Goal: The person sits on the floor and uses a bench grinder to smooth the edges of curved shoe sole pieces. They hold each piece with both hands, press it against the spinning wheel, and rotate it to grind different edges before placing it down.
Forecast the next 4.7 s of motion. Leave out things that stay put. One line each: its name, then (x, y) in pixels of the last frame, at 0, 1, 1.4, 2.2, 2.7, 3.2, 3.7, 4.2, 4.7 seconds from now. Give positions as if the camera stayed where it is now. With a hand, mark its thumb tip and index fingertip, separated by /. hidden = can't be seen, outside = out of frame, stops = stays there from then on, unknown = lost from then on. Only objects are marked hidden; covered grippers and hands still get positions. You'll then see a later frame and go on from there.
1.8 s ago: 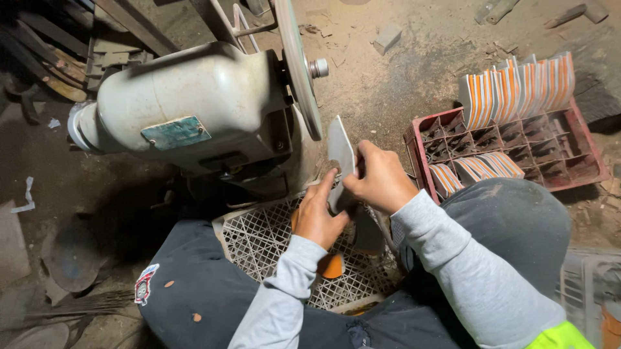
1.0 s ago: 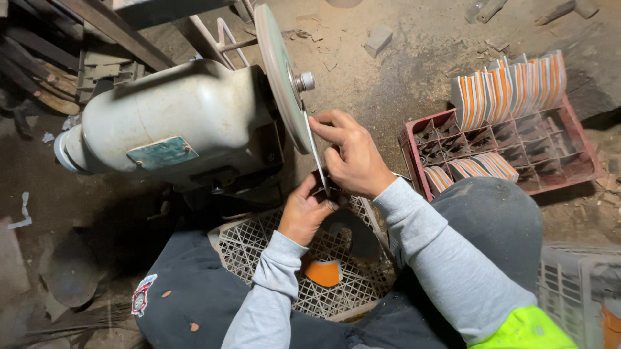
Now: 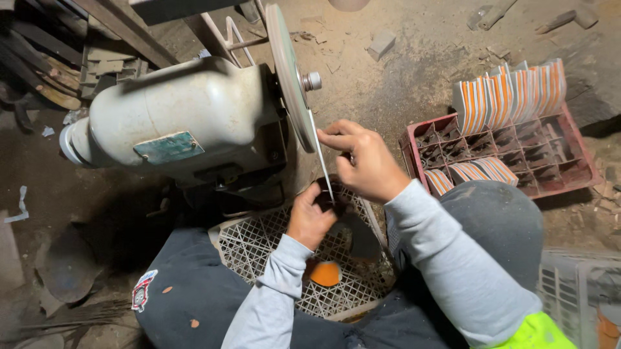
grey curved sole piece: (321, 157) (338, 173) (321, 151) (315, 138) (337, 170) (311, 131) (324, 166) (316, 147) (338, 166)
left hand: (339, 208)/(335, 181) (330, 210)/(323, 181) (343, 208)/(340, 181) (331, 189)/(327, 183) (329, 213)/(322, 181) (328, 178)/(326, 173) (331, 214)/(324, 190) (333, 193)/(329, 179) (323, 208)/(317, 176)
right hand: (345, 155)/(322, 135) (359, 165)/(340, 157) (335, 148)/(315, 125) (324, 127)/(308, 107) (360, 160)/(342, 154) (322, 121)/(305, 97) (344, 169)/(326, 156) (330, 132)/(312, 110) (360, 159)/(344, 154)

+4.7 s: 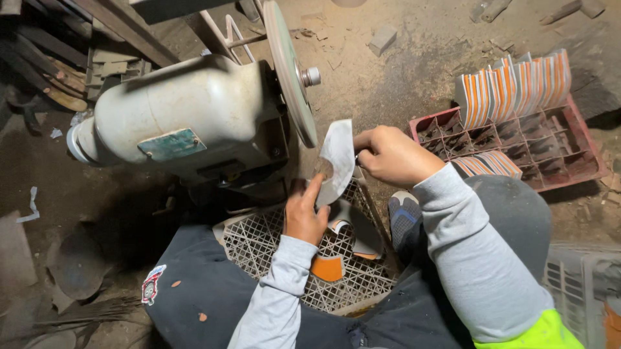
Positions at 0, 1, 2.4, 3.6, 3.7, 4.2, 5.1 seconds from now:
grey curved sole piece: (341, 162) (346, 160) (351, 186) (328, 168) (329, 165) (322, 145) (328, 169)
left hand: (326, 204)/(320, 172) (345, 214)/(332, 185) (368, 220)/(332, 178) (345, 207)/(324, 173) (345, 205)/(324, 171) (340, 191)/(336, 159) (339, 204)/(320, 163)
right hand: (362, 155)/(345, 150) (358, 149)/(346, 137) (366, 164)/(365, 155) (357, 155)/(338, 147) (359, 150)/(340, 143) (337, 144)/(318, 126) (348, 154)/(331, 146)

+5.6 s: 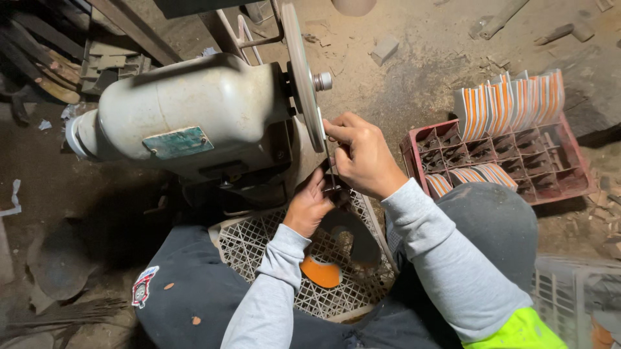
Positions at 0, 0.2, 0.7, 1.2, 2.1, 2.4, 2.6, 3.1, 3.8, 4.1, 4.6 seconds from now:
grey curved sole piece: (327, 147) (324, 174) (328, 150) (333, 168) (342, 181) (358, 159) (345, 144) (322, 140) (345, 168) (331, 148) (324, 164)
left hand: (343, 204)/(336, 166) (340, 205)/(317, 172) (342, 207)/(342, 172) (342, 210)/(325, 173) (322, 217)/(318, 174) (346, 202)/(321, 177) (346, 201)/(335, 165) (332, 180)/(325, 155) (321, 214)/(320, 185) (334, 202)/(326, 172) (334, 217)/(333, 185)
right hand: (342, 148)/(322, 126) (359, 164)/(343, 155) (338, 149)/(323, 134) (360, 155)/(343, 146) (362, 164)/(347, 159) (367, 162)/(370, 153) (354, 158)/(364, 150) (339, 138)/(319, 110) (367, 164)/(348, 154) (349, 148)/(331, 134) (342, 169)/(324, 146)

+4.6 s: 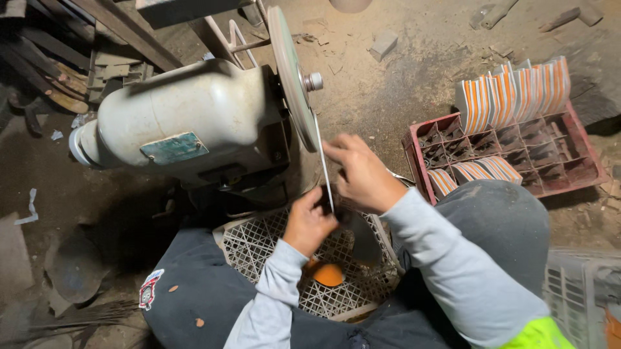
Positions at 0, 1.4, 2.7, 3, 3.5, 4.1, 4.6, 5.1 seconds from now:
grey curved sole piece: (323, 163) (343, 161) (321, 146) (333, 178) (350, 184) (360, 187) (349, 224) (357, 229)
orange curved sole piece: (323, 273) (323, 273) (323, 273) (323, 273) (323, 273) (323, 273) (317, 263) (309, 263)
left hand: (336, 215)/(334, 184) (339, 198)/(333, 170) (338, 208)/(342, 175) (343, 221)/(338, 198) (338, 226)/(331, 198) (352, 238)/(335, 207) (318, 244)/(296, 217) (306, 242)/(293, 213)
right hand: (341, 168)/(322, 145) (365, 153)/(346, 143) (335, 148)/(318, 127) (353, 176)/(332, 155) (369, 172)/(358, 150) (361, 171)/(362, 150) (346, 212)/(339, 193) (355, 207)/(349, 187)

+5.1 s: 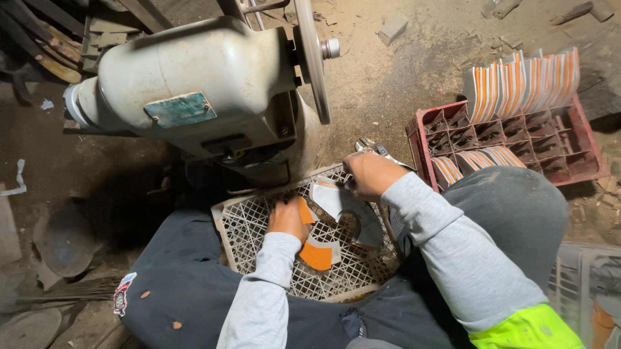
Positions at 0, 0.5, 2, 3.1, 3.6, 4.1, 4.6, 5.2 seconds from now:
orange curved sole piece: (308, 244) (331, 190) (356, 155) (332, 144) (329, 123) (356, 145) (325, 113) (345, 154)
left hand: (305, 225)/(292, 196) (309, 190)/(277, 190) (333, 194)/(321, 162) (343, 194)/(338, 173) (345, 181)/(338, 169) (347, 193)/(337, 169) (335, 150)/(338, 160) (339, 196)/(328, 177)
right hand: (356, 191)/(352, 170) (340, 184)/(339, 181) (379, 128)/(360, 125) (357, 135)/(334, 118) (348, 112)/(325, 92) (378, 127)/(356, 118) (338, 98)/(316, 69) (363, 141)/(345, 131)

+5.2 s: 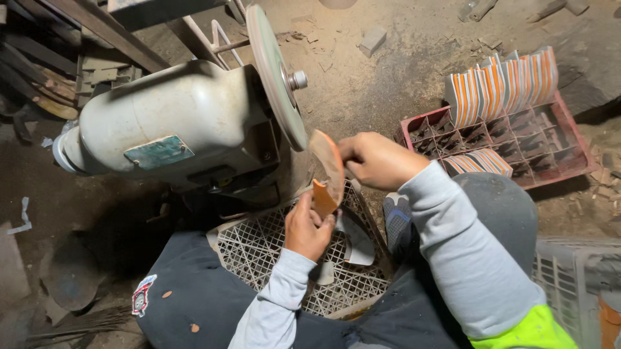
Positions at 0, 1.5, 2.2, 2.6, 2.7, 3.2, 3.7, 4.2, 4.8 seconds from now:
orange curved sole piece: (331, 172) (347, 164) (310, 141) (313, 148) (314, 154) (319, 157) (324, 172) (313, 144) (333, 176)
left hand: (330, 212)/(318, 194) (366, 224)/(336, 188) (333, 176)/(325, 152) (341, 194)/(334, 164) (345, 202)/(337, 170) (348, 204)/(330, 169) (345, 214)/(328, 183) (339, 184)/(326, 153) (343, 213)/(318, 180)
right hand: (347, 158)/(329, 150) (361, 164)/(360, 140) (326, 125)/(302, 104) (333, 141)/(306, 120) (334, 146)/(310, 129) (330, 139)/(316, 134) (335, 162)/(316, 150) (319, 128)/(299, 112) (347, 161)/(333, 157)

